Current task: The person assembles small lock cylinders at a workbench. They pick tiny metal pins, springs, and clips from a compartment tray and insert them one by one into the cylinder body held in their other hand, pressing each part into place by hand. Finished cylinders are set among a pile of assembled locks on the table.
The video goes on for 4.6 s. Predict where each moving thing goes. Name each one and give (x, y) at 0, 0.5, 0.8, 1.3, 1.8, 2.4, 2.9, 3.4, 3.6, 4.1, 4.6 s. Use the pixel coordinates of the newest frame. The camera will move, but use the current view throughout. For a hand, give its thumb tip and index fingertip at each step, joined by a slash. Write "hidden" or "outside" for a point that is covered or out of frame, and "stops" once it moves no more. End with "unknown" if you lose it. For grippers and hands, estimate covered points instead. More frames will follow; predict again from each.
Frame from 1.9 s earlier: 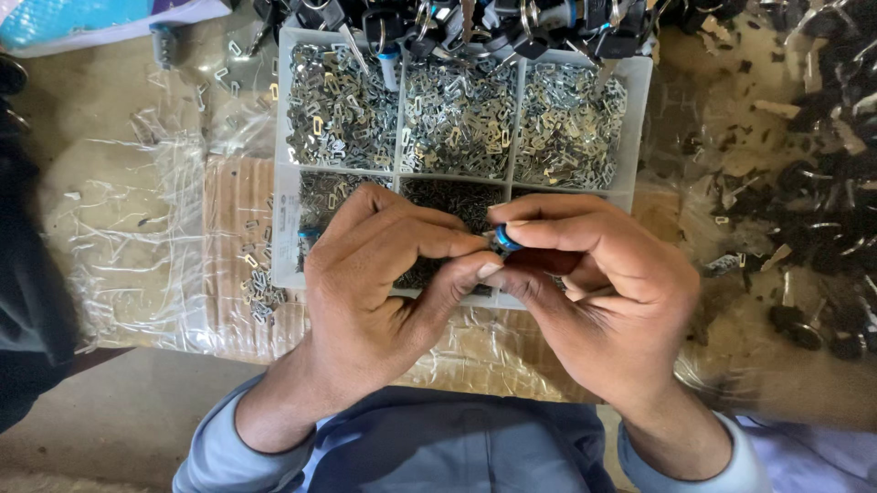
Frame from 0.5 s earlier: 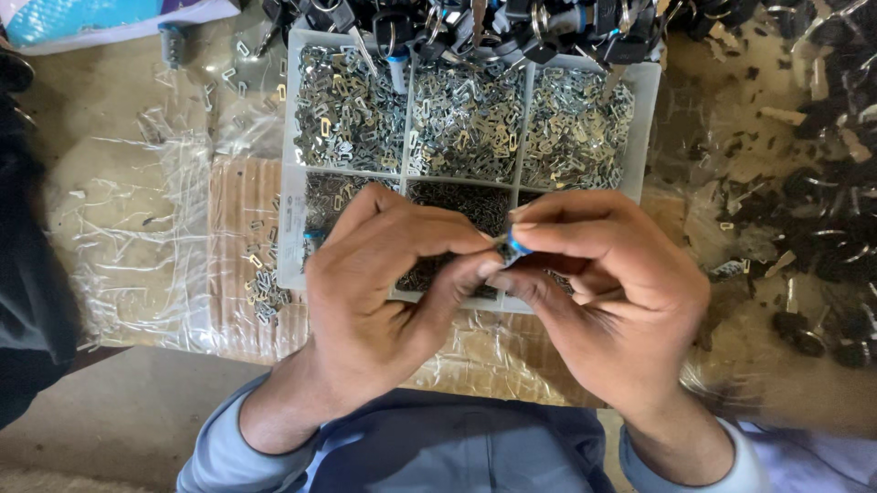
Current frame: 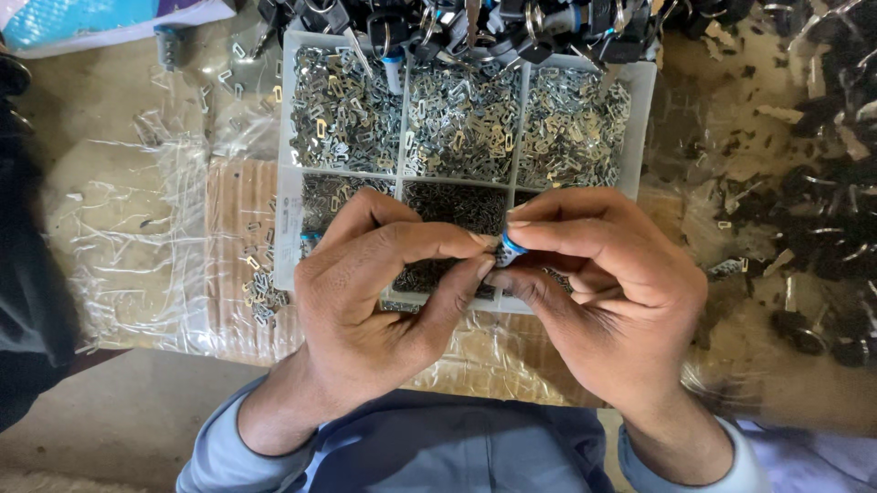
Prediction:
lock cylinder with blue cap: (508, 248) (521, 228) (521, 229) (514, 249) (508, 250) (514, 241) (642, 402) (626, 424) (618, 406) (720, 382) (514, 261)
pair of black-headed keys on a ring: hidden hidden hidden hidden hidden hidden hidden hidden (635, 374) (672, 368) (675, 370)
left hand: (478, 264)/(467, 241) (478, 242)/(469, 232) (486, 245)/(477, 235) (480, 259)/(468, 234) (469, 260)/(451, 251) (470, 252)/(445, 244) (516, 319)/(528, 298) outside (531, 372)/(539, 363) (576, 395)/(611, 369) (443, 233)/(430, 228)
right hand: (510, 268)/(524, 225) (517, 254)/(537, 204) (517, 251)/(540, 203) (510, 271)/(533, 234) (505, 268)/(524, 231) (516, 253)/(532, 214) (615, 427)/(664, 383) (612, 449)/(646, 413) (599, 433)/(632, 399) (690, 405)/(759, 388) (507, 288)/(533, 237)

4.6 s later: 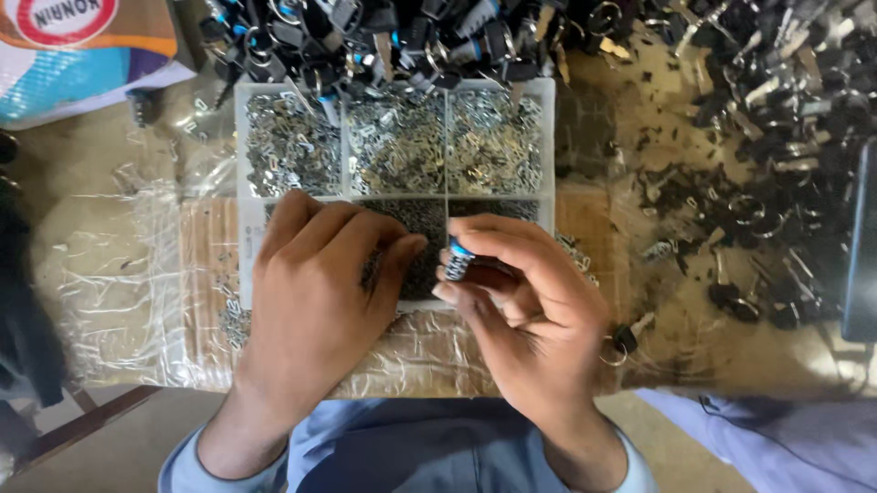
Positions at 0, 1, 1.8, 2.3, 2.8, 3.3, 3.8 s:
lock cylinder with blue cap: (458, 262) (461, 266) (538, 445) (553, 443) (520, 426) (517, 429) (548, 434)
left hand: (397, 246)/(385, 242) (387, 279)/(363, 276) (472, 420)/(501, 368) (483, 413)/(507, 364) (461, 413)/(470, 405) (493, 450)/(507, 427) (482, 407)/(504, 382)
right hand: (457, 287)/(470, 237) (461, 288)/(475, 243) (528, 478)/(547, 434) (544, 473)/(566, 432) (507, 453)/(526, 402) (509, 462)/(522, 414) (535, 455)/(553, 413)

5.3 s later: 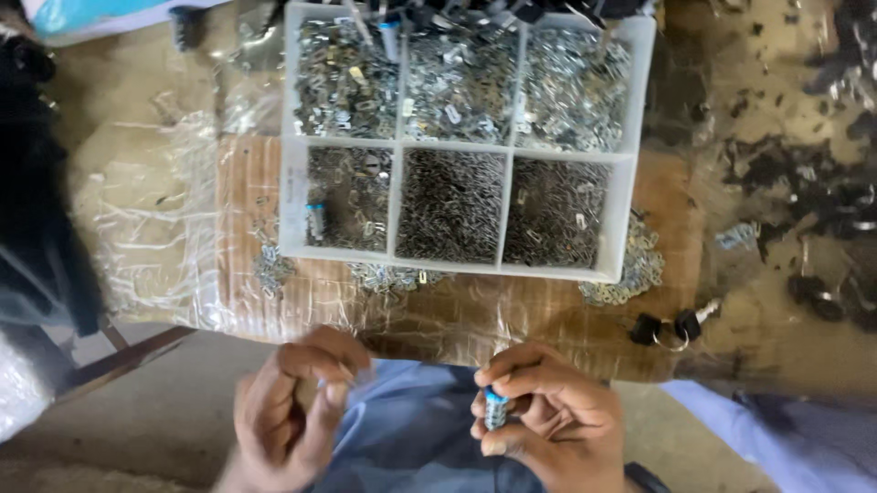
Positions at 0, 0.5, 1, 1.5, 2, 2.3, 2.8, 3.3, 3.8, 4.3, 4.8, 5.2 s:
lock cylinder with blue cap: (495, 408) (540, 399) (588, 417) (563, 424) (565, 406) (585, 409) (531, 391) (463, 421) (475, 415) (544, 401) (490, 452) (535, 412)
left hand: (369, 371)/(364, 361) (528, 411)/(540, 395) (554, 340)/(560, 290) (485, 389)/(514, 357) (486, 394)/(505, 369) (522, 380)/(533, 335) (499, 414)/(508, 395) (339, 331)/(290, 281) (355, 393)/(358, 366) (521, 427)/(523, 412) (476, 456)/(496, 431) (472, 377)/(462, 323)
right hand: (487, 435)/(501, 381) (525, 427)/(543, 380) (574, 444)/(600, 397) (550, 446)/(578, 400) (559, 427)/(580, 382) (575, 430)/(601, 383) (515, 424)/(536, 378) (450, 447)/(460, 393) (466, 440)/(475, 393) (536, 423)/(553, 374) (491, 468)/(485, 421) (523, 436)/(541, 389)

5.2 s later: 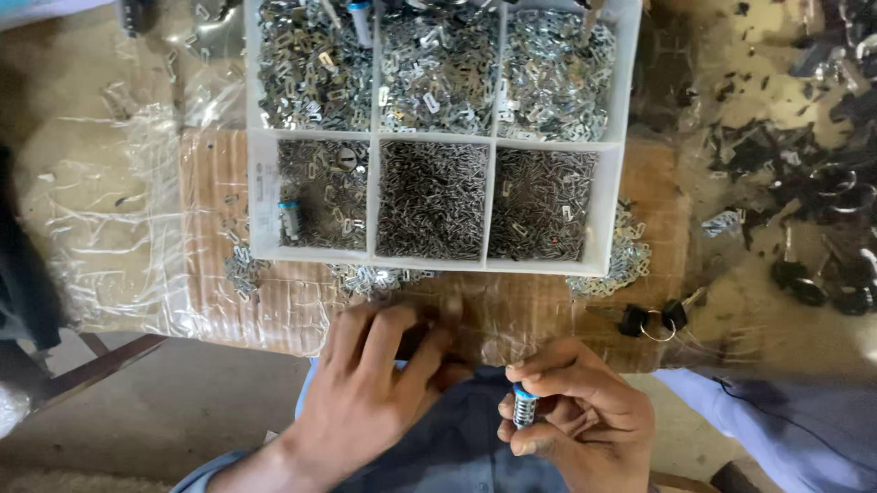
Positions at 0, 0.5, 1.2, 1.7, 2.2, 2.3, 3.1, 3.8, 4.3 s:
lock cylinder with blue cap: (523, 405) (511, 393) (623, 390) (473, 417) hidden hidden hidden hidden hidden
lock cylinder with blue cap: (289, 219) (289, 219) (289, 219) (289, 219) (375, 210) (397, 208) (515, 195) (497, 214) (503, 200)
pair of black-headed keys on a ring: (655, 322) (655, 322) (454, 393) (367, 433) hidden hidden hidden hidden hidden
left hand: (459, 373)/(448, 319) (488, 430)/(490, 414) (539, 415)/(528, 379) (407, 427)/(380, 421) (316, 230)/(302, 193) (286, 216)/(296, 194) (441, 214)/(435, 199) (458, 217)/(452, 195) (443, 187)/(425, 167)
right hand: (512, 430)/(529, 382) (505, 421)/(517, 375) (633, 397)/(646, 357) (484, 417)/(479, 396) (513, 362)/(521, 306) (463, 270)/(466, 229) (525, 193)/(518, 157) (497, 228)/(506, 180) (495, 222)/(511, 164)

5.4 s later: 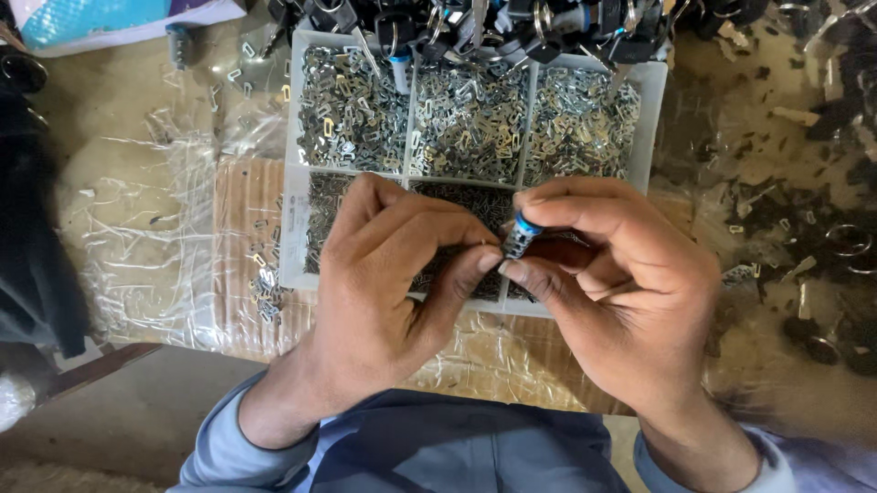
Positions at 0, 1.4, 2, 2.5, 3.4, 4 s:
lock cylinder with blue cap: (519, 237) (511, 254) (513, 258) (527, 225) (532, 228) (517, 251)
left hand: (489, 255)/(478, 242) (489, 256)/(482, 247) (488, 263)/(480, 251) (483, 243)/(470, 229) (480, 238)/(467, 228) (482, 259)/(467, 245)
right hand: (517, 256)/(537, 206) (511, 272)/(524, 235) (508, 273)/(524, 239) (525, 247)/(543, 200) (524, 252)/(551, 206) (521, 265)/(536, 232)

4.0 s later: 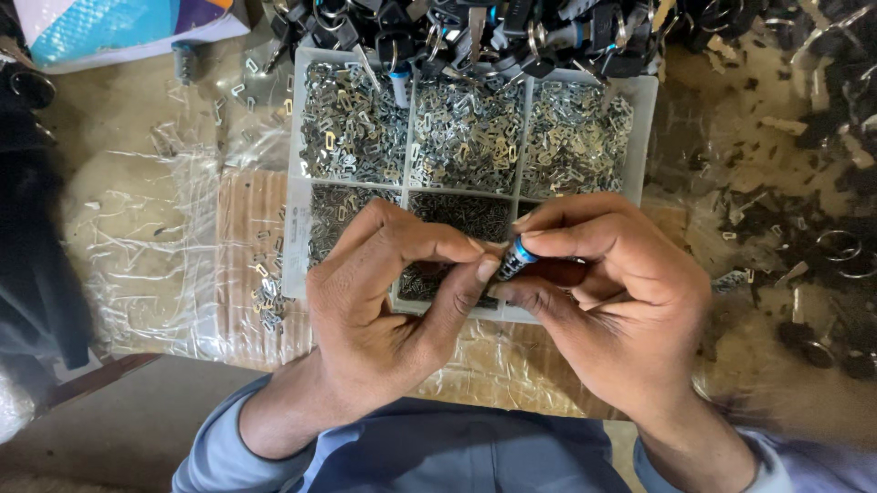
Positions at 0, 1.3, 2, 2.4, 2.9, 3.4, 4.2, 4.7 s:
lock cylinder with blue cap: (515, 259) (518, 252) (525, 240) (520, 237) (520, 240) (523, 235) (524, 240) (517, 238)
black cloth: (37, 253) (37, 253) (37, 253) (25, 217) (57, 454) (320, 460) (535, 465) (506, 469)
left hand: (481, 267)/(466, 254) (480, 267)/(464, 252) (270, 203)/(249, 196) (79, 255)/(60, 243) outside outside/(578, 490) (540, 436)/(555, 409) (556, 412)/(566, 375)
right hand: (520, 273)/(533, 241) (519, 269)/(536, 237) (515, 258)/(550, 225) (514, 258)/(541, 222) (509, 258)/(534, 222) (513, 256)/(539, 218) (517, 261)/(539, 219) (512, 263)/(528, 207)

